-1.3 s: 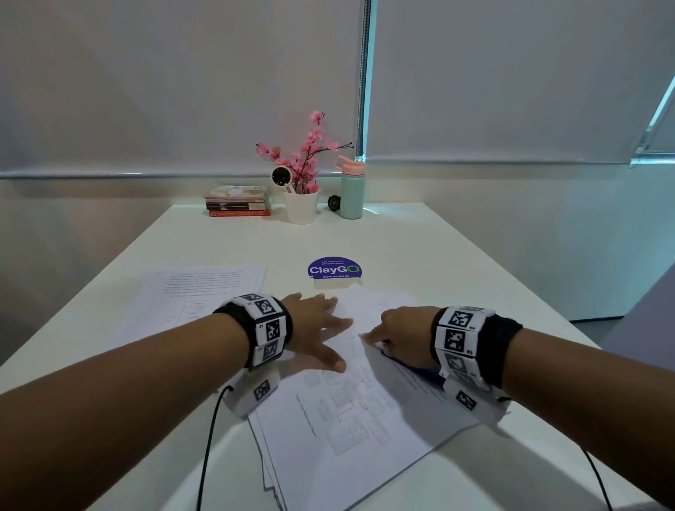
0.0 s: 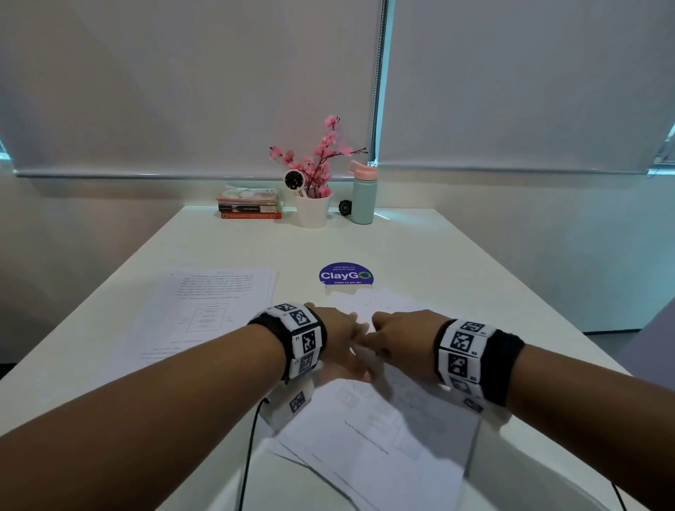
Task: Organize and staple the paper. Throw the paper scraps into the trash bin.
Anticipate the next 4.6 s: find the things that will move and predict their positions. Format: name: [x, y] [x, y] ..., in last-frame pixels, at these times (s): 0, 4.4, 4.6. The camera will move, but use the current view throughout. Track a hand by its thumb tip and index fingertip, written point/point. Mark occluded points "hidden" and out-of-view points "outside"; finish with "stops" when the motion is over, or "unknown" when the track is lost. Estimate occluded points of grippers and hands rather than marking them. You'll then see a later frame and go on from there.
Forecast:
paper set with text and diagram: [385, 416] [341, 369] [349, 371]
loose stack of printed papers: [295, 448] [299, 463] [299, 463]

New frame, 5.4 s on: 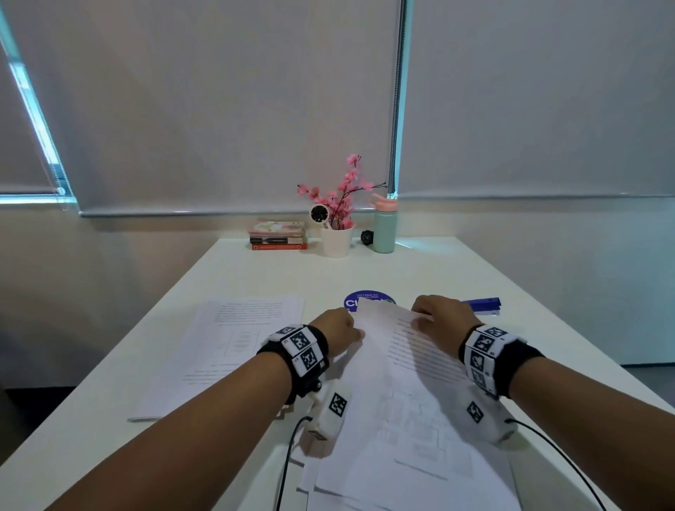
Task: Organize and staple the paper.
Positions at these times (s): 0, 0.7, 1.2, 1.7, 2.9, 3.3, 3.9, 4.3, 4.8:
blue stapler: [481, 307] [481, 307] [481, 307] hidden [442, 245] [423, 259] [433, 262] [441, 329] [434, 340]
paper set with text and diagram: [417, 406] [417, 379] [394, 275] [392, 285] [386, 351] [394, 364] [378, 358] [243, 353] [236, 354]
left hand: [359, 328]/[344, 341] [365, 297]/[367, 298] [333, 219]/[335, 213] [337, 259]/[334, 271] [349, 322]/[343, 334] [366, 324]/[363, 334] [337, 326]/[333, 335] [197, 309]/[196, 306] [218, 332]/[187, 320]
right hand: [416, 319]/[416, 322] [422, 290]/[441, 265] [442, 234]/[433, 226] [429, 276]/[422, 265] [439, 222]/[441, 221] [436, 224]/[424, 248] [427, 226]/[426, 240] [404, 313]/[428, 319] [400, 327]/[419, 332]

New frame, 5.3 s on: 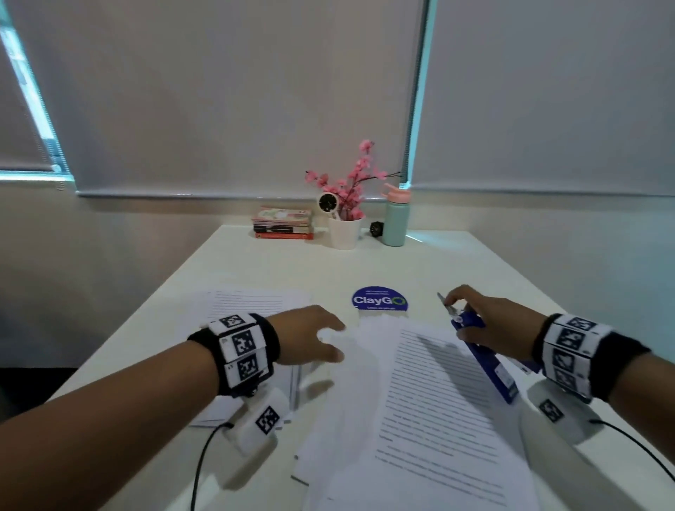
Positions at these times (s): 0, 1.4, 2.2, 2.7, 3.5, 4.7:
blue stapler: [483, 350] [460, 396] [448, 384] [483, 398] [474, 418] [434, 407]
paper set with full-page text: [432, 416] [478, 456] [469, 458] [460, 447] [426, 482] [427, 483]
loose stack of printed papers: [332, 432] [377, 480] [369, 490] [362, 505] [306, 498] [300, 489]
left hand: [346, 352]/[346, 324] [416, 412]/[420, 371] [411, 413]/[421, 374] [382, 429]/[374, 367] [391, 414]/[393, 362] [390, 414]/[390, 370]
right hand: [457, 331]/[450, 307] [426, 364]/[409, 346] [414, 363]/[396, 338] [444, 363]/[422, 348] [432, 391]/[401, 385] [425, 403]/[392, 384]

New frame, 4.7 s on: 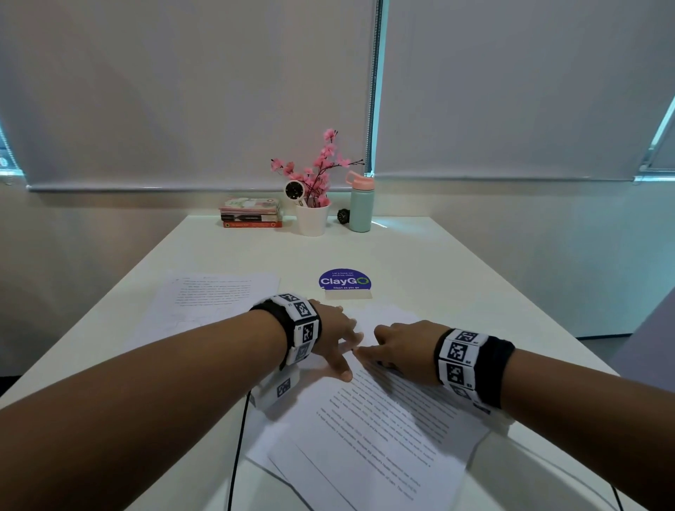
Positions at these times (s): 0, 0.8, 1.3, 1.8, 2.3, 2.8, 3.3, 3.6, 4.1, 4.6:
blue stapler: [392, 367] [418, 372] [436, 376] [413, 350] [392, 325] [386, 325] [407, 290] [393, 293] [419, 286] [419, 286]
paper set with full-page text: [380, 421] [381, 419] [380, 411] [381, 409] [404, 381] [404, 381] [404, 381] [404, 381] [410, 405] [348, 388]
loose stack of printed papers: [269, 443] [271, 439] [266, 433] [268, 439] [284, 437] [299, 435] [315, 433] stops
left hand: [353, 375]/[354, 339] [353, 376]/[358, 337] [353, 376]/[372, 339] [354, 374]/[362, 337] [372, 324]/[363, 314] [361, 310]/[358, 318] [344, 349]/[345, 349] [344, 351]/[345, 348] [340, 355]/[342, 356] unknown
right hand: [384, 364]/[355, 349] [385, 364]/[354, 349] [382, 357]/[350, 347] [367, 353]/[345, 343] [389, 329]/[365, 286] [391, 327]/[380, 320] [403, 286]/[398, 285] [393, 290]/[386, 287] [361, 355]/[361, 330] unknown

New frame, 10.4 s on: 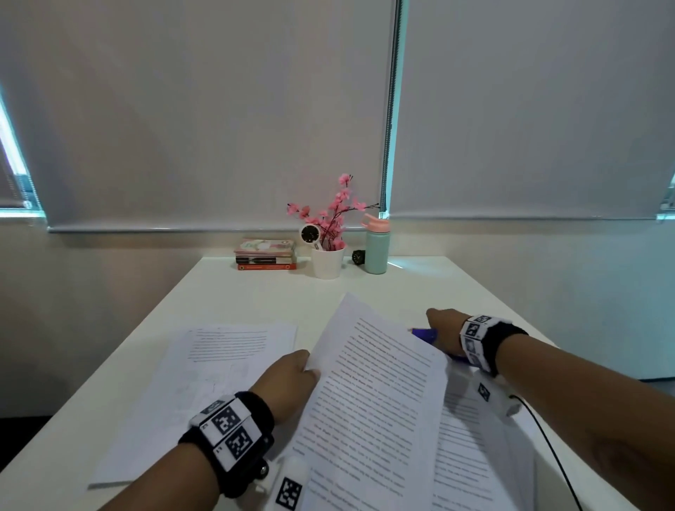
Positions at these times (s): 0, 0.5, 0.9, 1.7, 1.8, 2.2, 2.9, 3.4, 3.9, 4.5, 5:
blue stapler: [426, 336] [419, 278] [407, 286] [396, 312] [394, 314] [397, 315] [449, 379] [434, 387] [461, 368] [490, 433] [464, 442]
paper set with full-page text: [369, 411] [394, 428] [399, 458] [403, 482] [403, 496] [408, 496] [245, 395] [219, 389] [213, 404] stops
loose stack of printed papers: [475, 448] [475, 448] [475, 448] [475, 448] [475, 448] [475, 448] [475, 448] [475, 448] [475, 448] [451, 491] outside
left hand: [317, 363]/[306, 377] [341, 367]/[334, 377] [351, 368]/[348, 382] [363, 377]/[357, 388] [380, 360]/[373, 376] [378, 344]/[376, 361] [200, 314]/[198, 320] [184, 324]/[181, 324] [281, 331]/[278, 314] [414, 448]/[414, 401] [415, 454]/[424, 422]
right hand: [425, 336]/[436, 326] [413, 249]/[412, 259] [402, 251]/[406, 287] [399, 269]/[387, 290] [392, 272]/[382, 293] [393, 274]/[384, 297] [418, 359]/[441, 365] [404, 385]/[428, 387] [439, 347]/[439, 319] [460, 403]/[437, 389] [433, 410]/[418, 400]

